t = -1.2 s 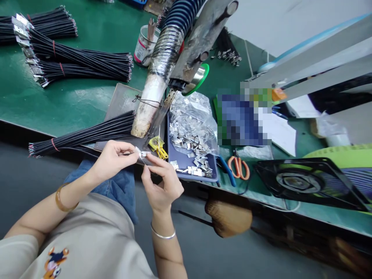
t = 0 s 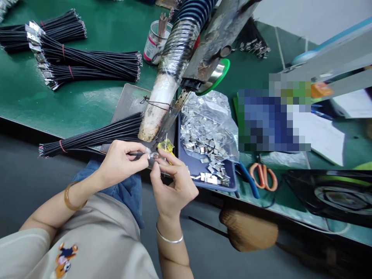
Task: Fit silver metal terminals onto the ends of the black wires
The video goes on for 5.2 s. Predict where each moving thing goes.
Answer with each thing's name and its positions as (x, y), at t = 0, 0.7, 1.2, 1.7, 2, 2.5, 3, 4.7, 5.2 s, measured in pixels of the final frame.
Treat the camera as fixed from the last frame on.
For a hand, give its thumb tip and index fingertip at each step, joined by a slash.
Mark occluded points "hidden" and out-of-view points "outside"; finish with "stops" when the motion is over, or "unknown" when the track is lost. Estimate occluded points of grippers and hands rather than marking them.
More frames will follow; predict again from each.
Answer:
black wire: (96, 152) (97, 153) (96, 156) (93, 159) (93, 158) (95, 158) (95, 156) (97, 160) (91, 162)
silver metal terminal: (154, 156) (152, 156) (156, 170) (146, 168) (151, 168) (154, 166) (153, 155) (151, 181) (148, 171)
left hand: (147, 158)/(152, 159) (147, 158)/(150, 162) (149, 170)/(150, 174) (146, 174)/(148, 178) (148, 173)/(149, 173) (149, 168)/(149, 170) (151, 159)/(150, 161) (142, 183)/(143, 188) (145, 177)/(141, 177)
right hand: (154, 162)/(154, 167) (153, 163)/(153, 168) (163, 165)/(164, 169) (147, 170)/(144, 168) (152, 168)/(149, 172) (180, 175)/(178, 175) (154, 162)/(154, 164) (244, 190)/(236, 185) (201, 160)/(203, 165)

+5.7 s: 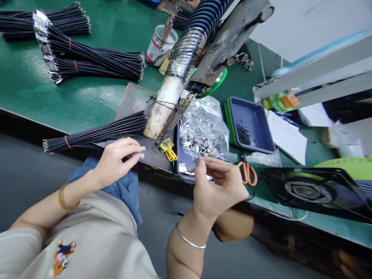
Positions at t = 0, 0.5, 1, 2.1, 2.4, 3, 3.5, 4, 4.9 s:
silver metal terminal: (199, 159) (178, 159) (168, 155) (156, 160) (152, 159) (159, 156) (157, 154) (157, 151) (158, 150)
left hand: (141, 153)/(145, 154) (146, 154)/(148, 158) (144, 159)/(151, 163) (151, 164)/(152, 168) (148, 162)/(148, 168) (152, 159)/(150, 164) (154, 156)/(153, 162) (153, 152)/(152, 157) (153, 154)/(153, 156)
right hand: (199, 159)/(200, 167) (179, 164)/(176, 166) (170, 163)/(166, 162) (158, 166)/(155, 165) (154, 166)/(151, 169) (161, 165)/(162, 165) (157, 161)/(158, 164) (157, 159)/(159, 161) (157, 157)/(158, 156)

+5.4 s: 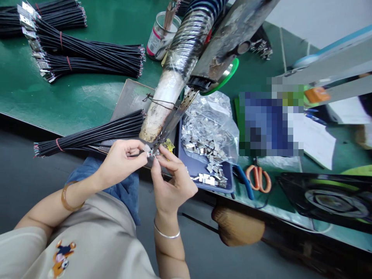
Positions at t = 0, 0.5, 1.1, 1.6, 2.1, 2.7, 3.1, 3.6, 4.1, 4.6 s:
silver metal terminal: (154, 153) (154, 154) (156, 158) (155, 174) (154, 163) (153, 158) (155, 154) (154, 155) stops
left hand: (148, 158)/(151, 161) (147, 158)/(148, 162) (146, 160)/(146, 166) (146, 174)/(148, 182) (145, 168)/(144, 172) (146, 160)/(145, 166) (148, 156)/(147, 162) (145, 157)/(144, 163) (147, 157)/(144, 164) (148, 156)/(143, 166)
right hand: (153, 160)/(154, 162) (153, 159)/(154, 162) (155, 164)/(157, 166) (160, 165)/(159, 170) (174, 175)/(178, 171) (154, 163)/(153, 165) stops

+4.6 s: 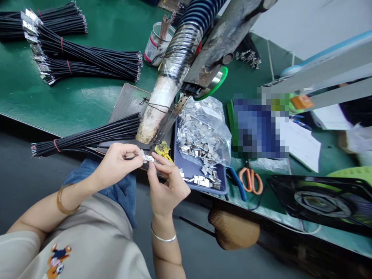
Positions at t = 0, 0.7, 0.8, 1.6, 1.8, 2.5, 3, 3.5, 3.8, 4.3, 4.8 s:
silver metal terminal: (149, 158) (151, 155) (151, 154) (149, 162) (149, 177) hidden hidden hidden hidden hidden hidden
left hand: (144, 157)/(139, 167) (142, 156)/(141, 164) (142, 156)/(141, 163) (143, 165)/(139, 173) (139, 179)/(139, 185) (133, 146)/(139, 146) (140, 164)/(143, 164) (141, 173)/(139, 169) (144, 170)/(141, 168) (145, 167)/(144, 169) (144, 167)/(146, 172)
right hand: (150, 163)/(150, 167) (150, 160)/(150, 163) (151, 160)/(150, 163) (151, 165)/(151, 168) (191, 183)/(190, 187) (195, 150)/(200, 154) (188, 160)/(191, 168) (189, 161)/(192, 167) (196, 159)/(196, 166) (155, 168)/(152, 169) (149, 167)/(146, 170)

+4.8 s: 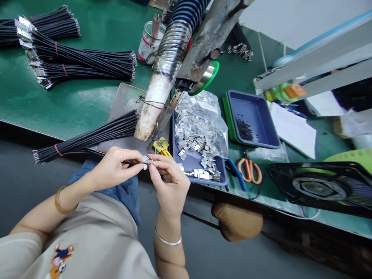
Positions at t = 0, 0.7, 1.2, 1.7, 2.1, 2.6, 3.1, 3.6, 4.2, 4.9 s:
silver metal terminal: (146, 159) (157, 155) (151, 155) (148, 155) (149, 153) (152, 153) (151, 154) (150, 156) (149, 168) (145, 164)
left hand: (144, 164)/(146, 168) (144, 164)/(145, 161) (144, 159)/(142, 164) (145, 157)/(146, 162) (145, 153)/(147, 159) (144, 155)/(146, 160) (144, 156)/(144, 163) (143, 158)/(143, 165) (144, 167)/(142, 176) (139, 168)/(146, 170)
right hand: (149, 164)/(146, 166) (163, 167)/(160, 162) (152, 166)/(153, 168) (150, 164)/(149, 167) (149, 161)/(148, 163) (149, 160)/(149, 159) (149, 159)/(150, 160) (150, 161)/(151, 164) (151, 160)/(152, 168) (144, 165)/(144, 163)

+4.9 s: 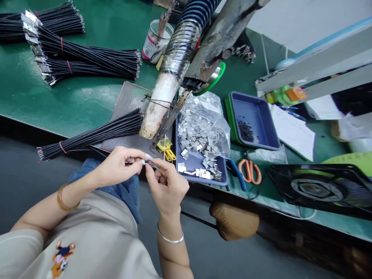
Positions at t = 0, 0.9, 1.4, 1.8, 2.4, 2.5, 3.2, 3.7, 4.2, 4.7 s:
silver metal terminal: (149, 162) (154, 156) (154, 150) (153, 153) hidden hidden hidden hidden hidden hidden
silver metal terminal: hidden hidden hidden hidden hidden hidden (197, 154) (152, 155) (154, 158) (150, 155)
left hand: (144, 166)/(150, 168) (150, 158)/(147, 167) (150, 153)/(154, 159) (150, 156)/(150, 162) (142, 166)/(144, 168) (135, 147)/(140, 150) (146, 161)/(147, 164) (150, 163)/(149, 167) (148, 163)/(149, 168) (147, 163)/(147, 166)
right hand: (148, 163)/(148, 162) (167, 165)/(172, 162) (154, 156)/(155, 158) (155, 159)/(156, 162) (203, 163)/(205, 164) (193, 159)/(197, 165) (193, 157)/(193, 165) (153, 161)/(151, 162) (156, 163)/(152, 164) (152, 163)/(150, 163)

